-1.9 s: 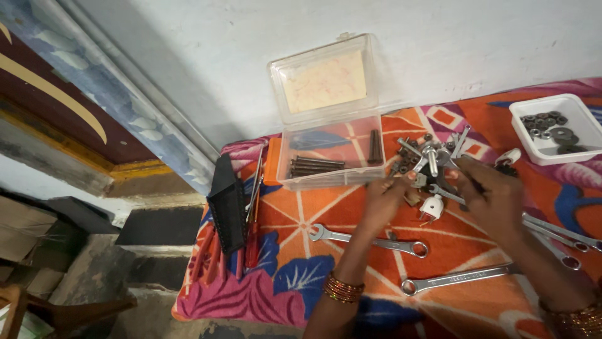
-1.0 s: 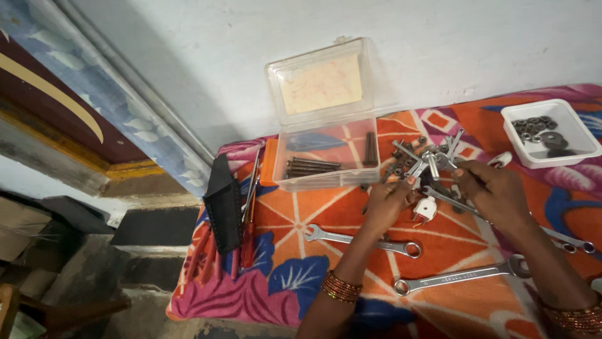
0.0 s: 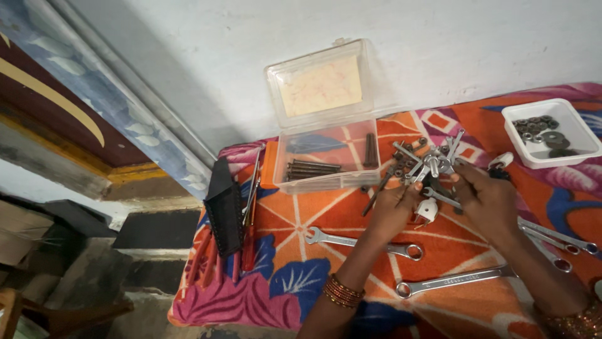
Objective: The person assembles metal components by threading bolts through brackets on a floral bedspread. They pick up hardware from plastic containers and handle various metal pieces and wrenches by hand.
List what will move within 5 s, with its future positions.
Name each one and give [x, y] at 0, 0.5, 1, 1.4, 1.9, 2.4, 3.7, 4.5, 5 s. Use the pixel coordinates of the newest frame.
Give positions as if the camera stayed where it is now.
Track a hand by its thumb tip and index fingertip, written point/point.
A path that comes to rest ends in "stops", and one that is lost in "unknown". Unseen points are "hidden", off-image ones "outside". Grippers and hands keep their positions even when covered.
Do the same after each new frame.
small silver combination wrench: [417, 177] [423, 183] [413, 181] [419, 218] stops
medium silver combination wrench: [466, 180] [472, 182] [474, 179] [471, 185] [472, 183] [469, 186] [452, 210] stops
silver bolt with nut: [434, 167] [414, 193] hidden hidden hidden [394, 180] [412, 201] [409, 204] [412, 207]
left hand: [420, 185]/[423, 199] [419, 196]/[422, 201] [410, 191]/[398, 196] [396, 191]/[391, 191] [387, 203]/[390, 193] [393, 190]/[395, 176] [403, 196]/[417, 183] [408, 201]/[414, 181] [411, 198]/[415, 185]
right hand: [457, 181]/[454, 168] [455, 176]/[457, 172] [460, 178]/[461, 167] [456, 184]/[458, 172] [469, 184]/[468, 174] [454, 188]/[456, 176] [434, 212]/[430, 204] [430, 211]/[428, 202] [429, 211]/[428, 201]

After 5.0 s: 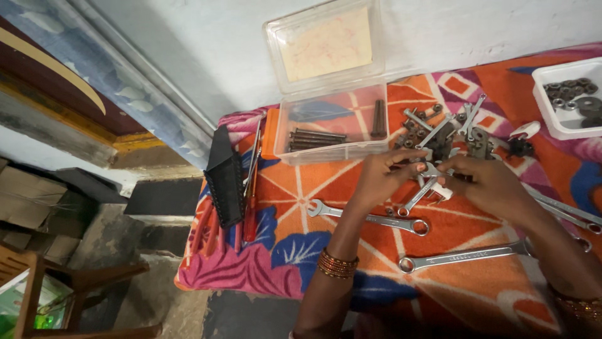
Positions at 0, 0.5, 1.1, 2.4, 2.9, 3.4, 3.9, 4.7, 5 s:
medium silver combination wrench: [465, 178] [465, 178] [451, 190] [456, 189] [458, 187] [463, 183] [467, 180] [462, 182] [448, 196]
left hand: [420, 167]/[426, 152] [423, 168]/[424, 152] [422, 159]/[413, 153] [430, 160]/[410, 169] [429, 166]/[410, 166] [417, 171]/[425, 156] [414, 169]/[429, 156] [419, 168]/[416, 160] [415, 160]/[400, 159]
right hand: [439, 181]/[439, 171] [440, 182]/[439, 174] [431, 181]/[435, 174] [434, 191]/[432, 177] [435, 189]/[435, 177] [441, 187]/[442, 168] [446, 185]/[451, 170] [440, 182]/[445, 171] [430, 197]/[429, 187]

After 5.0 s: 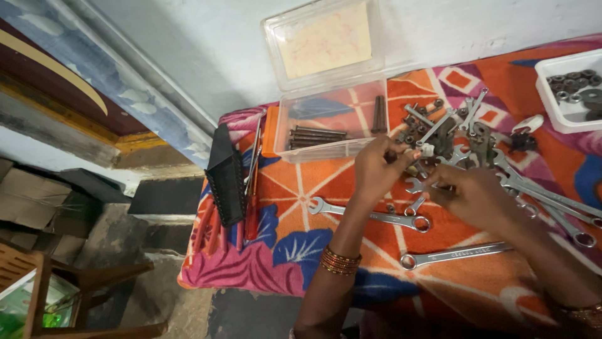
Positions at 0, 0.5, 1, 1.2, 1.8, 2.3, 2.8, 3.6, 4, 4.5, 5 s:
medium silver combination wrench: [450, 190] [467, 174] [466, 176] [468, 173] [469, 174] [472, 171] [472, 173] [471, 173] [461, 176] [449, 193] [478, 162]
left hand: [415, 154]/[400, 153] [421, 161]/[417, 154] [426, 171]/[430, 154] [421, 167]/[425, 151] [425, 168]/[427, 155] [426, 170]/[427, 157] [427, 172]/[431, 157] [425, 169]/[428, 157] [425, 160]/[413, 156] [416, 151]/[398, 155] [422, 154]/[411, 152]
right hand: [431, 191]/[430, 181] [443, 176]/[446, 165] [441, 181]/[443, 172] [445, 179]/[448, 168] [441, 179]/[444, 167] [451, 176]/[454, 166] [446, 179]/[449, 171] [447, 179]/[449, 170] [438, 177]/[444, 166] [427, 196]/[430, 187] [470, 155]/[467, 144]

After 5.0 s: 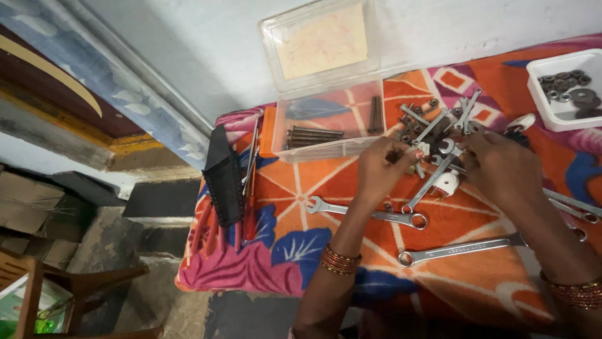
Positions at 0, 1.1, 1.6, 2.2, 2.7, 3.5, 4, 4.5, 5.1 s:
medium silver combination wrench: [473, 160] hidden hidden [511, 207] stops
silver bolt with nut: [418, 165] [422, 152] [423, 151] [426, 158] [419, 160] stops
left hand: [418, 153]/[407, 150] [410, 148]/[404, 137] [408, 145]/[412, 153] [416, 149]/[419, 154] [408, 147]/[410, 154] [415, 150]/[415, 156] stops
right hand: [465, 153]/[462, 142] [434, 162]/[424, 176] [436, 163]/[423, 173] [427, 179]/[423, 175] [423, 178]/[433, 170] [422, 178]/[422, 181] stops

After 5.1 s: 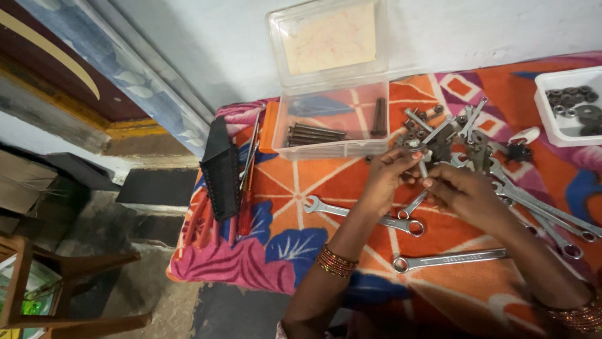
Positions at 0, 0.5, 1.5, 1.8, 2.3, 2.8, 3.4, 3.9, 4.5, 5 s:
right hand: [426, 184]/[425, 184] [424, 187]/[432, 180] [426, 181]/[425, 180] [426, 183]/[432, 173] [429, 180]/[432, 171] [428, 179]/[431, 173] [428, 178]/[438, 167] [430, 174]/[433, 174] [427, 178]/[435, 180] [431, 176]/[440, 167]

